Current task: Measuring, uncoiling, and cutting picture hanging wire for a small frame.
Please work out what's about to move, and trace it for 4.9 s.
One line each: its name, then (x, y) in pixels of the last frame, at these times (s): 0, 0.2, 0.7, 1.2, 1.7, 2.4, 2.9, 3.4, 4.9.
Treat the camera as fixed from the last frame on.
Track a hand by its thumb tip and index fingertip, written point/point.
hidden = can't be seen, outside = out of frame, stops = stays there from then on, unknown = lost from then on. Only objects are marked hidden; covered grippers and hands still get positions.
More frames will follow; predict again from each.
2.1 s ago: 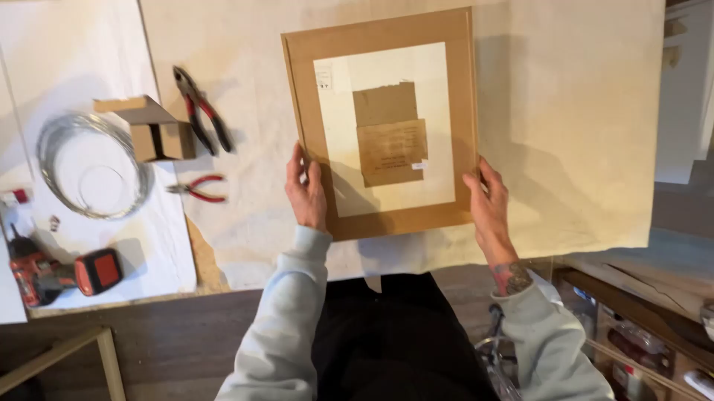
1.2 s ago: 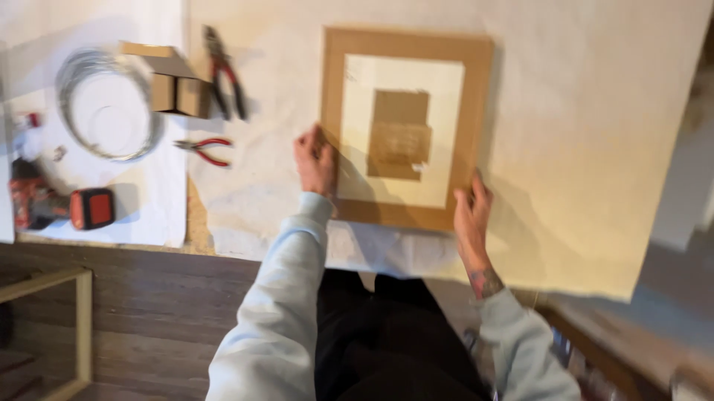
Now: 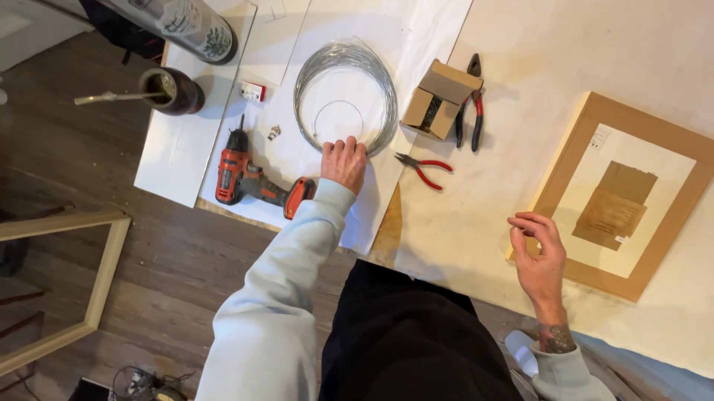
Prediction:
coil of silver wire: (346, 100) (346, 99) (335, 56) (497, 214) (607, 329) (639, 342) (655, 374) (672, 396) outside
left hand: (356, 159)/(358, 155) (362, 155)/(356, 149) (277, 52)/(293, 54) (420, 205)/(431, 207) (506, 313)/(514, 302) (532, 335)/(565, 317) (541, 372)/(583, 352) (547, 396)/(587, 373) outside
right hand: (515, 228)/(513, 218) (507, 223)/(503, 215) (510, 231)/(507, 217) (659, 318)/(650, 272) outside outside outside outside outside

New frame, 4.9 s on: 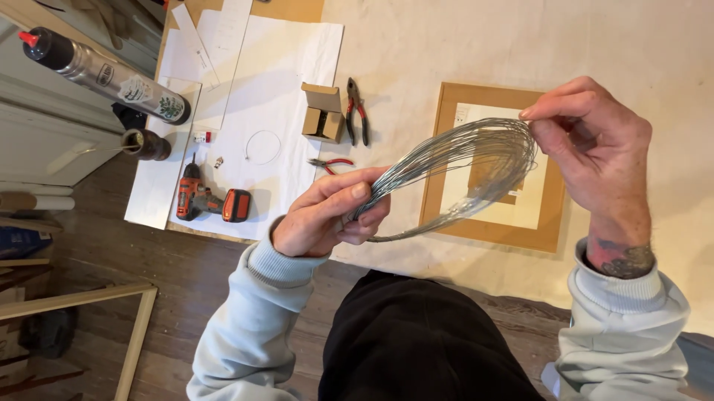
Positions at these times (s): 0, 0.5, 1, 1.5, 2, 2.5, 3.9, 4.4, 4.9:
coil of silver wire: (444, 180) (449, 182) (460, 183) (452, 181) (420, 178) (413, 181) (394, 184) (409, 180) (412, 182)
left hand: (356, 186)/(402, 172) (370, 186)/(417, 168) (373, 181)/(419, 163) (358, 177)/(397, 143) (349, 184)/(369, 156) (348, 181)/(355, 155) (367, 195)/(386, 122) (368, 187)/(389, 161) (364, 183)/(389, 158)
right hand: (536, 120)/(536, 119) (535, 130)/(538, 121) (566, 136)/(568, 131) (549, 147)/(551, 134) (503, 145)/(504, 135) (497, 165)/(513, 150) (431, 155)/(432, 140) (467, 159)/(469, 146) (466, 157)/(467, 141)

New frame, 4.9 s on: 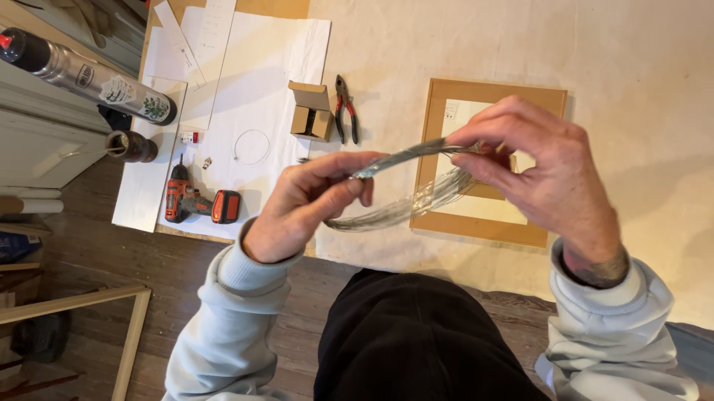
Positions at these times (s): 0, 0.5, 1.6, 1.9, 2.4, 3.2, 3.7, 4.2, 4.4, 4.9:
coil of silver wire: (404, 185) (402, 173) (405, 174) (400, 173) (409, 175) (408, 181) (408, 178) (350, 100) (344, 101) (364, 80)
left hand: (354, 187)/(380, 161) (351, 161)/(387, 139) (349, 158)/(385, 137) (342, 159)/(377, 139) (345, 161)/(380, 142) (338, 166)/(373, 145) (336, 161)/(371, 134) (217, 135)/(237, 89) (219, 147)/(236, 100) (234, 152)/(247, 102)
right hand: (458, 158)/(459, 142) (483, 120)/(483, 118) (461, 122)/(465, 115) (473, 121)/(471, 107) (457, 124)/(458, 112) (461, 126)/(460, 111) (428, 134)/(432, 115) (420, 193)/(412, 179) (413, 189)/(408, 187) (449, 167)/(438, 168)

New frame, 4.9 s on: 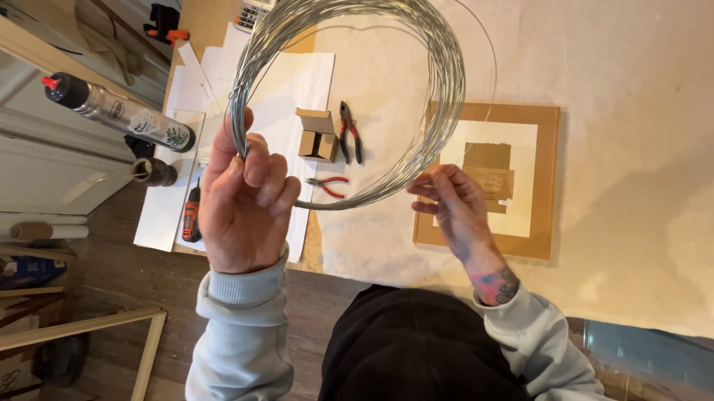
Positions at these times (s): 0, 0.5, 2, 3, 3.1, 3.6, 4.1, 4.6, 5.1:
coil of silver wire: (348, 98) (321, 80) (252, 124) (300, 188) (304, 197) (304, 185) (318, 182) stops
left hand: (233, 166)/(244, 122) (201, 167)/(203, 111) (118, 177)/(130, 161) (289, 251)/(306, 236) (291, 255)/(304, 241) (316, 214)/(324, 210) (416, 262)/(417, 259) (387, 237)/(389, 234) (379, 231)/(381, 227)
right hand: (442, 177)/(431, 178) (495, 155)/(464, 132) (619, 68)/(613, 68) (532, 124)/(528, 120) (516, 132)/(514, 132) (491, 192)/(504, 178) (505, 219)/(495, 215) (561, 234)/(557, 234) (573, 251)/(568, 251)

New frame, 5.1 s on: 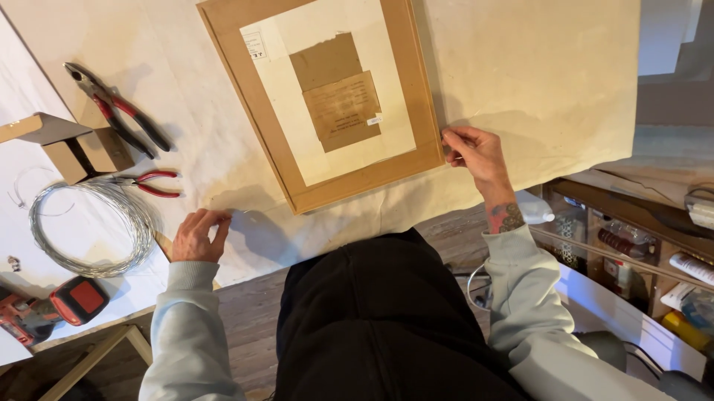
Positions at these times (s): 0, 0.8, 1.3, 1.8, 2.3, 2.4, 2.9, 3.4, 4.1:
left hand: (228, 224)/(227, 218) (230, 225)/(228, 220) (300, 250)/(291, 237) (258, 199)/(259, 193) (260, 203)/(258, 201) (259, 204)/(256, 202) (258, 204)/(255, 200) (253, 206)/(250, 203) (262, 205)/(262, 203)
right hand: (449, 135)/(445, 133) (451, 133)/(447, 136) (459, 126)/(457, 129) (463, 124)/(459, 126) (461, 128)/(459, 128) (460, 128)/(457, 129) stops

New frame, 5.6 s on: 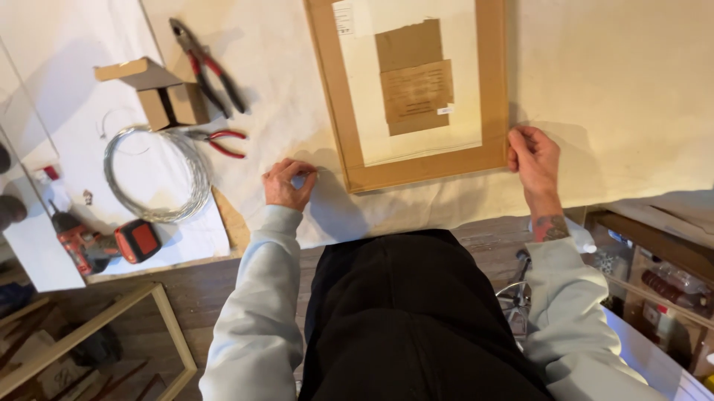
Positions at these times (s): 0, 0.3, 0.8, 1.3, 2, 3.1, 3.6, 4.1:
small red-handled cutting pliers: (219, 139) (219, 139) (219, 139) (210, 137) (267, 176) (285, 159) stops
left hand: (312, 175)/(311, 173) (315, 176)/(313, 174) (322, 190)/(321, 186) (351, 192)/(340, 172) (305, 179)/(302, 171) (272, 157)/(268, 152) stops
right hand: (510, 133)/(508, 133) (511, 130)/(510, 131) (494, 97)/(499, 102) (224, 158)/(213, 133) (264, 205)/(264, 175) (281, 171)/(278, 150) (279, 168)/(284, 158) (281, 170)/(286, 163)

